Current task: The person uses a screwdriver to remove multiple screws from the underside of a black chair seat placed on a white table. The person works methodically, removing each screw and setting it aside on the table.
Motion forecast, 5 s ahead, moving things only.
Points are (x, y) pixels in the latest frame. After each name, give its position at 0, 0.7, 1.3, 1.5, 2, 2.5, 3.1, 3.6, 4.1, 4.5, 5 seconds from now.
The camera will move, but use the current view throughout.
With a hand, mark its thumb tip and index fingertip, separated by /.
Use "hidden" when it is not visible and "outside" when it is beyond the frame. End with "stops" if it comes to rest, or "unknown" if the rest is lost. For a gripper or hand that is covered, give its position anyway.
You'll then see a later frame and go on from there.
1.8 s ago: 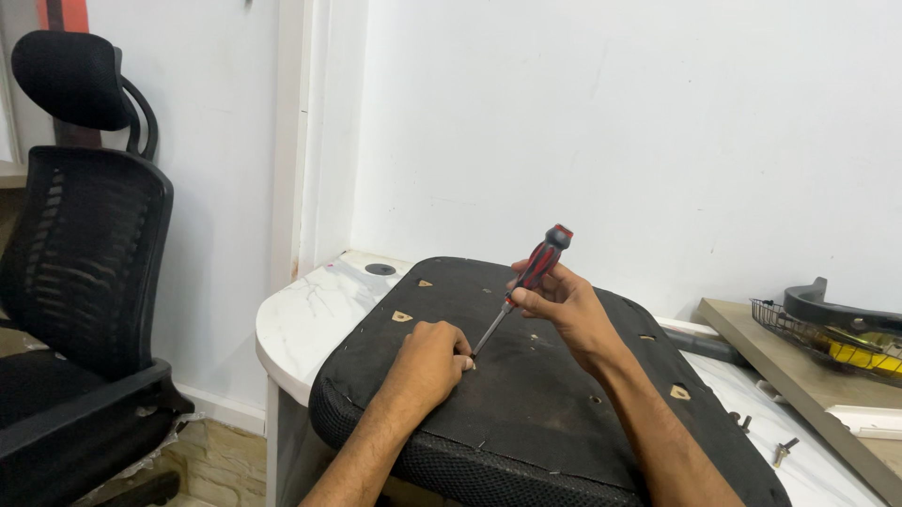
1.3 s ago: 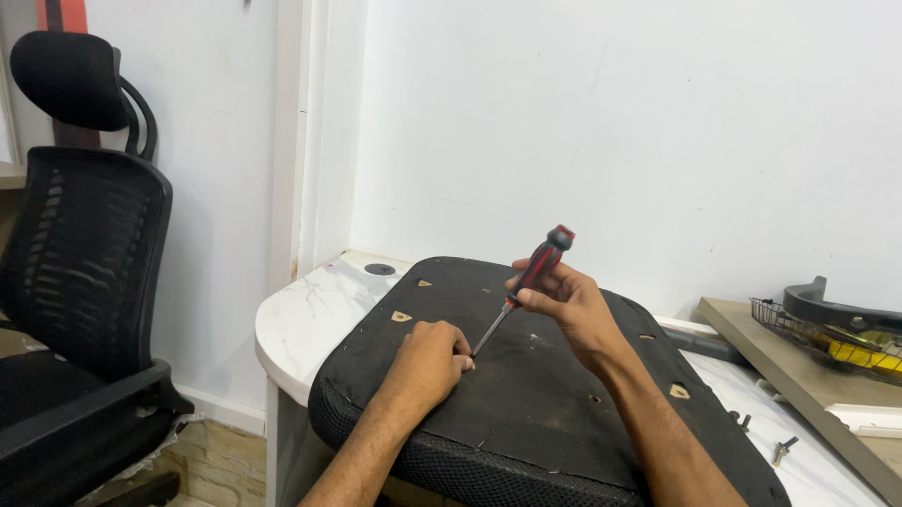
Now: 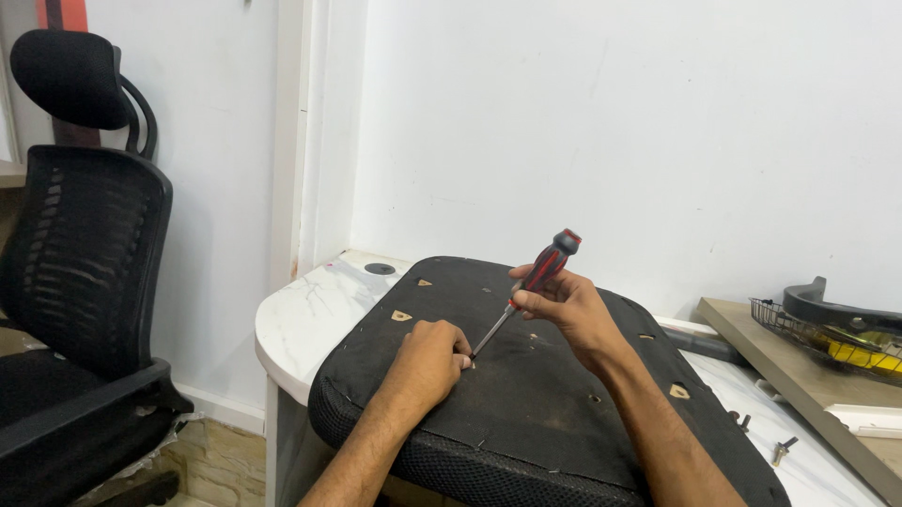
red and black screwdriver: (523, 292) (545, 286) (546, 286) (545, 286) (545, 289) (545, 289) (544, 290) (546, 285) (534, 283) (530, 287) (524, 288)
left hand: (470, 360)/(467, 358) (467, 353)/(468, 351) (483, 376)/(484, 373) (483, 382)/(486, 377) (473, 372)/(472, 361) (476, 381)/(468, 358) (476, 368)/(472, 351) (480, 363)/(483, 358) (460, 362)/(487, 343) (455, 365)/(481, 341) (469, 364)/(485, 347)
right hand: (516, 298)/(515, 276) (535, 275)/(549, 268) (534, 275)/(549, 271) (533, 276)/(548, 271) (534, 278)/(548, 274) (535, 277)/(547, 273) (534, 278)/(548, 272) (537, 274)/(547, 272) (533, 272)/(537, 267) (525, 279)/(535, 268) (525, 285)/(529, 259)

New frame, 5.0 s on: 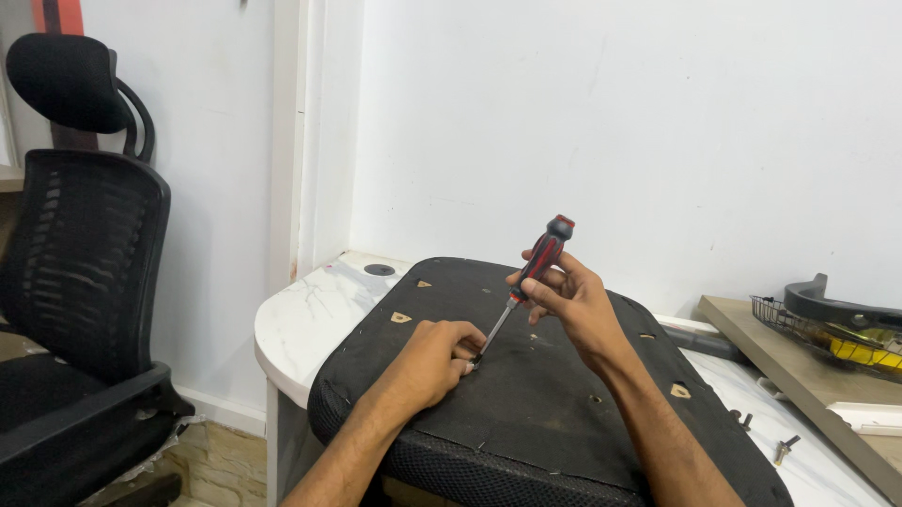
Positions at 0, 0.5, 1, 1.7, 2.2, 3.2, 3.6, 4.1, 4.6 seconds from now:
red and black screwdriver: (521, 287) (569, 291) (529, 331) (820, 388) (852, 453) (778, 424) (738, 406) (724, 388) (739, 419)
dark metal screw: (475, 361) (482, 346) (489, 330) hidden hidden hidden hidden hidden hidden
left hand: (468, 364)/(483, 347) (471, 361)/(496, 345) (485, 330)/(490, 318) (588, 408)/(574, 382) (584, 410)/(569, 395) (422, 340)/(382, 317) (378, 352)/(329, 376) (375, 367)/(314, 373) (382, 330)/(342, 344)
right hand: (522, 285)/(526, 258) (544, 265)/(552, 266) (500, 348)/(505, 342) (757, 393)/(797, 411) (795, 459)/(833, 479) (732, 424)/(777, 456) (718, 400)/(746, 446) (693, 383)/(721, 425) (676, 436)/(724, 427)

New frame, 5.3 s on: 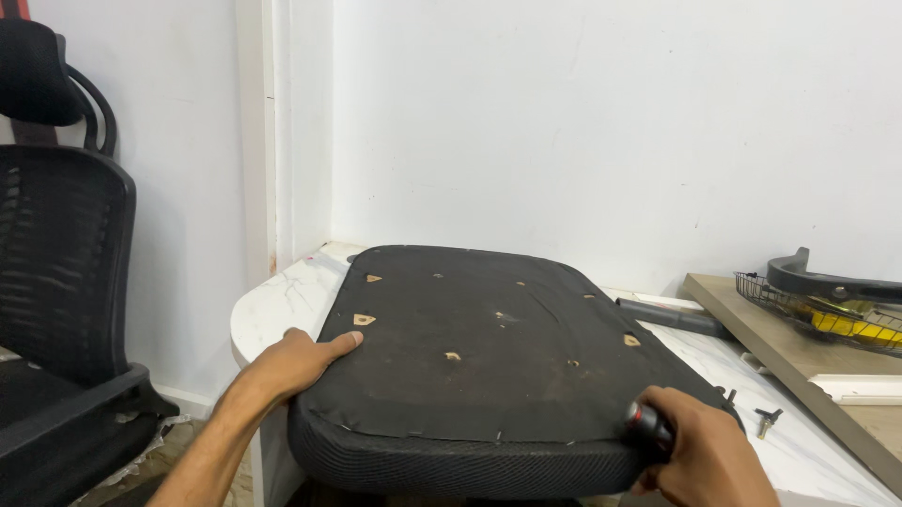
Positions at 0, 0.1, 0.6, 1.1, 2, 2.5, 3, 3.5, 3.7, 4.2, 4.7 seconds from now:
red and black screwdriver: (662, 434) (665, 418) (661, 362) (579, 370) (579, 390) (598, 351) (534, 261) (501, 271) stops
black chair seat: (493, 359) (486, 352) (475, 347) (499, 349) (510, 354) (534, 377) stops
dark metal screw: hidden hidden hidden (424, 299) (424, 299) (424, 299) (424, 299) (463, 349) stops
left hand: (355, 339)/(303, 357) (354, 350)/(289, 357) (418, 380)/(341, 372) (491, 394)/(460, 398) (343, 322)/(319, 324) (386, 384)/(299, 363) (440, 359)/(427, 334) (456, 344)/(455, 344) (457, 342)/(459, 341) (461, 344)/(458, 339) (446, 338)/(460, 339)
right hand: (633, 476)/(631, 412) (637, 448)/(642, 403) (651, 371)/(651, 356) (524, 380)/(550, 365) (526, 412)/(552, 386) (553, 299)/(577, 329) (520, 238)/(546, 242) (488, 248)/(522, 246) (486, 256)/(515, 248) (492, 272)/(501, 258) (493, 272)/(497, 252)

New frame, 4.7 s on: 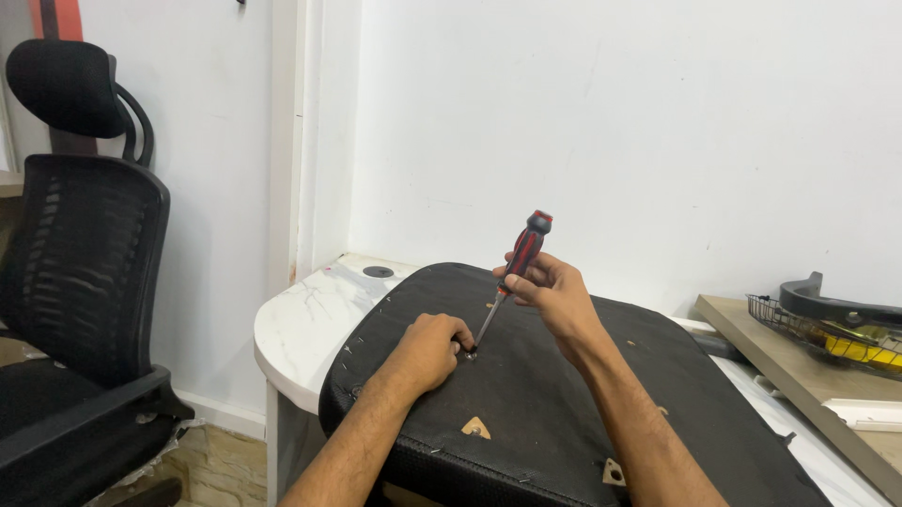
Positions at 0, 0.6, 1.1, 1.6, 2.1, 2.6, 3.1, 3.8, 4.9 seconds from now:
left hand: (456, 343)/(469, 345) (461, 346)/(468, 345) (464, 348)/(467, 346) (475, 354)/(467, 346) (474, 353)/(467, 346) (473, 352)/(468, 346) (472, 351)/(467, 345) (473, 352)/(468, 346) (459, 346)/(468, 345)

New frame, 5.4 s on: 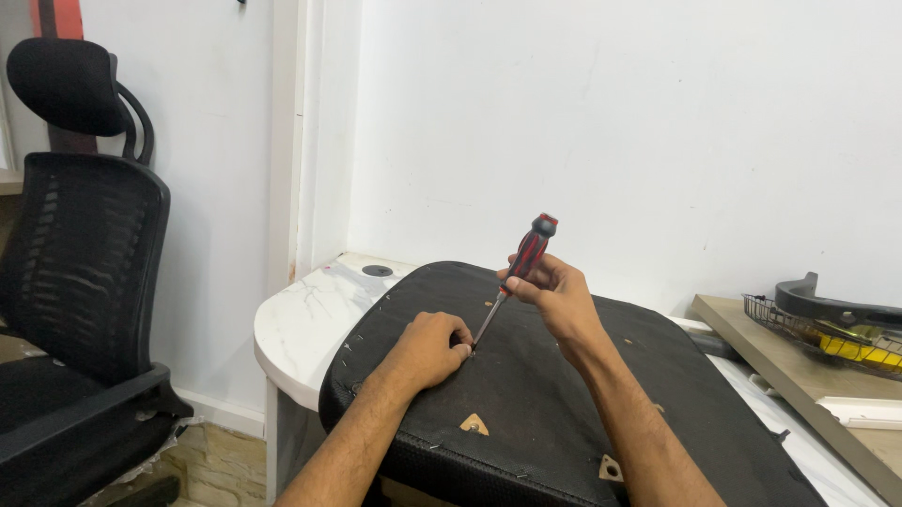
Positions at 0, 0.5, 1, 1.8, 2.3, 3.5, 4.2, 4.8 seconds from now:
left hand: (468, 350)/(467, 347) (459, 345)/(468, 345) (461, 347)/(467, 346) (472, 354)/(467, 347) (450, 344)/(467, 346) (458, 347)/(467, 345) stops

